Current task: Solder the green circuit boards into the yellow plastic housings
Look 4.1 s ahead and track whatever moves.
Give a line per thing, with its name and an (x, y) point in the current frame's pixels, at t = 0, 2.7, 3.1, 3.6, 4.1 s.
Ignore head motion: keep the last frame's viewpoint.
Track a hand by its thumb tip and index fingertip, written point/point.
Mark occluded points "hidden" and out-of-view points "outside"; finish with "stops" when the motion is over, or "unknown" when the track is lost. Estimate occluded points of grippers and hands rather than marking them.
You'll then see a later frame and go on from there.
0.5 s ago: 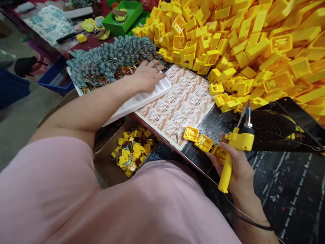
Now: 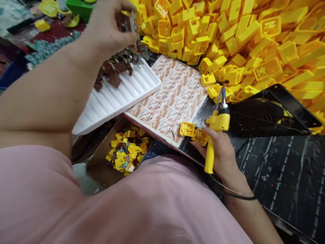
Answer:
yellow soldering gun: (217, 124) (233, 169) (214, 165) (228, 167) (226, 160)
small green circuit board with wires: (134, 24) (165, 112) stops
yellow plastic housing: (187, 129) (188, 137) stops
left hand: (148, 40)/(143, 20) (178, 135)/(175, 136) (178, 135)/(176, 137) (179, 136)/(176, 137) (179, 133)/(176, 133)
right hand: (194, 140)/(199, 129) (226, 171)/(242, 162) (210, 171)/(217, 176) (229, 176)/(228, 178) (222, 167)/(239, 159)

